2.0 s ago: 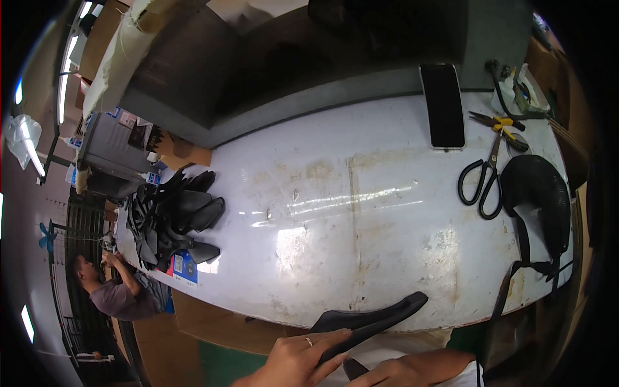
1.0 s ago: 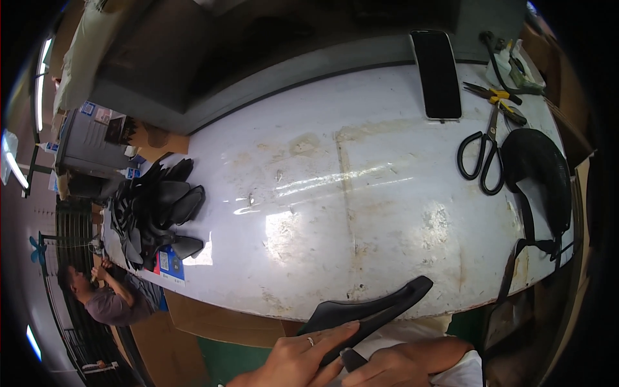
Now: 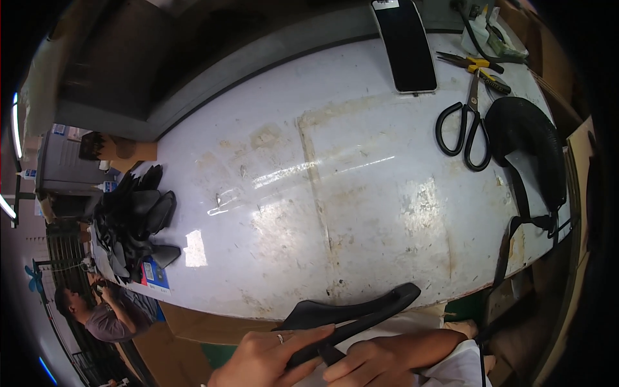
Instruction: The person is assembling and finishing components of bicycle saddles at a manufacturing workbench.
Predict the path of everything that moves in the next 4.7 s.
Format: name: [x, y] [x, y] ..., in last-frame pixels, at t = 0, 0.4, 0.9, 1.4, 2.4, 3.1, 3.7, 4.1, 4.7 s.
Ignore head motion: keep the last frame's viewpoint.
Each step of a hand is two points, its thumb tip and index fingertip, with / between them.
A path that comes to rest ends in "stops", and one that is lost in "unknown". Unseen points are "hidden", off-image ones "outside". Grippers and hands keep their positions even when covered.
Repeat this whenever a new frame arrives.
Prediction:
black plastic saddle piece: [339, 317] [334, 315] [329, 313] [313, 337] [298, 338] [375, 312] [390, 318] [387, 320] [386, 329]
trimming knife with wrapped handle: [336, 360] [404, 337] [432, 337] [428, 359] [377, 382] [375, 357] [372, 333] [361, 331] [385, 349]
left hand: [315, 358]/[331, 327] [323, 342]/[315, 312] [389, 308]/[356, 311] [353, 354]/[330, 331] [297, 353]/[268, 341] [361, 305]/[363, 272] [382, 324]/[382, 301] [372, 328]/[377, 306] [370, 330]/[373, 309]
right hand: outside [396, 373]/[394, 367] [412, 363]/[414, 347] [370, 360]/[369, 339] [362, 366]/[376, 349] outside/[410, 380] outside outside outside

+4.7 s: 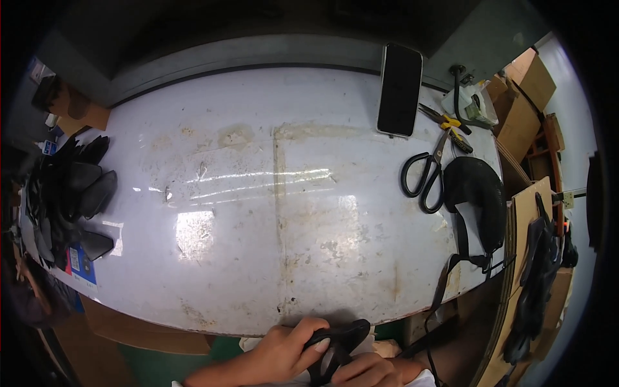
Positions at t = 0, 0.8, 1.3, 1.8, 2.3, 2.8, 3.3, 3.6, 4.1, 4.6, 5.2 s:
black plastic saddle piece: [337, 344] [330, 344] [328, 348] [344, 350] [354, 347] [354, 350] [358, 348] [357, 348] [357, 349] [355, 349] [362, 344]
trimming knife with wrapped handle: [344, 362] hidden hidden [371, 363] [363, 364] [356, 365] [348, 366] [339, 367] [345, 374] [351, 380] [428, 364]
left hand: [320, 345]/[322, 326] [316, 340]/[315, 323] [310, 334]/[310, 329] [347, 354]/[349, 330] [351, 357]/[336, 344] [341, 368]/[340, 349] [346, 365]/[329, 358] [343, 368]/[328, 360] [342, 367]/[330, 358] [352, 366]/[350, 352] [344, 376]/[344, 341]
right hand: outside outside outside outside outside outside outside outside outside outside [379, 374]/[396, 338]

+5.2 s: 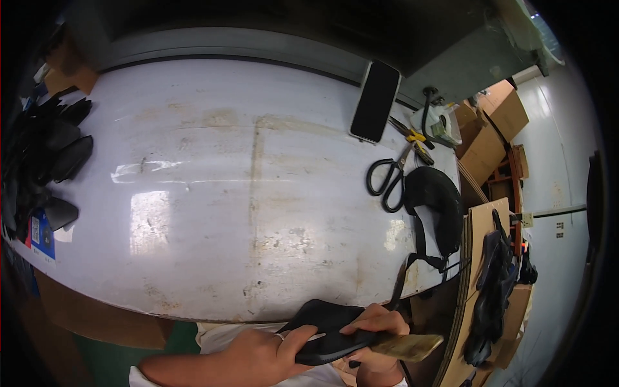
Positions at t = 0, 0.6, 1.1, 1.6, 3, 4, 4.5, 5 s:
black plastic saddle piece: [329, 331] [337, 326] [307, 324] [305, 317] [305, 319] [303, 327] [307, 338] [319, 302]
trimming knife with wrapped handle: [399, 347] [401, 361] [359, 361] [332, 359] [332, 345] [317, 350] [327, 366] [298, 376]
left hand: [312, 366]/[311, 328] [332, 360]/[342, 333] [320, 356]/[319, 320] [313, 353]/[325, 317] [311, 352]/[320, 317] [296, 355]/[312, 309] outside/[282, 366] [294, 368]/[291, 333]
right hand: [350, 358]/[362, 324] [340, 370]/[359, 339] outside outside outside outside outside outside

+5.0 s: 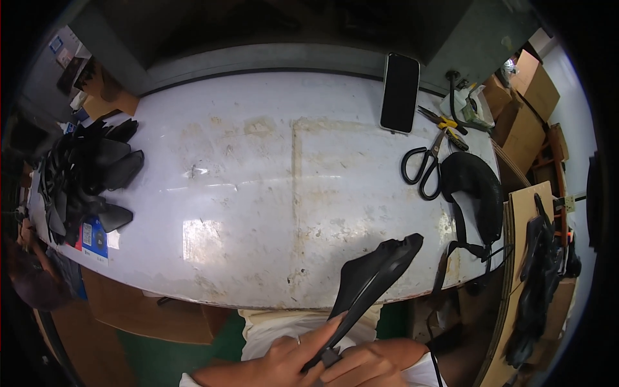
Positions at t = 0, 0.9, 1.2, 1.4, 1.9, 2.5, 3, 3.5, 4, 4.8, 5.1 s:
black plastic saddle piece: [363, 290] [364, 314] [366, 318] [382, 295] [384, 283] [344, 323] [323, 320] [326, 325] [327, 327] [322, 330] [319, 329]
trimming knife with wrapped handle: [334, 361] [415, 351] [406, 327] [359, 353] [393, 372] [379, 361] [336, 336] [321, 335] [325, 331] [336, 337] [332, 331]
left hand: [332, 357]/[333, 320] [319, 361]/[333, 325] [326, 370]/[348, 324] [345, 361]/[363, 309] [345, 347]/[367, 292] [315, 352]/[330, 321] [344, 316]/[344, 305] [349, 328]/[350, 310] [346, 325]/[345, 320] [343, 327]/[344, 318] [339, 327]/[343, 314]
right hand: outside outside/[410, 377] outside/[394, 379] outside outside outside outside outside/[344, 386] outside/[346, 385] outside/[370, 383] [357, 384]/[362, 373]

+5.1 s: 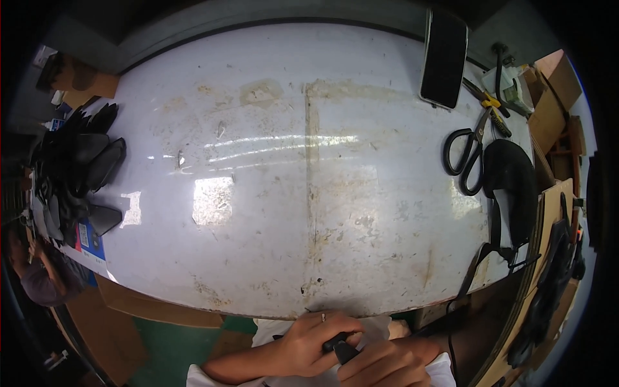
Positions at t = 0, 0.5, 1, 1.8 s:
black plastic saddle piece: [333, 342] [327, 344] [324, 343] [336, 327]
trimming knife with wrapped handle: [348, 356] [350, 354] [342, 349] [337, 351]
left hand: [355, 339]/[360, 327] [352, 338]/[361, 325] [349, 331]/[359, 315] [359, 328]/[372, 307]

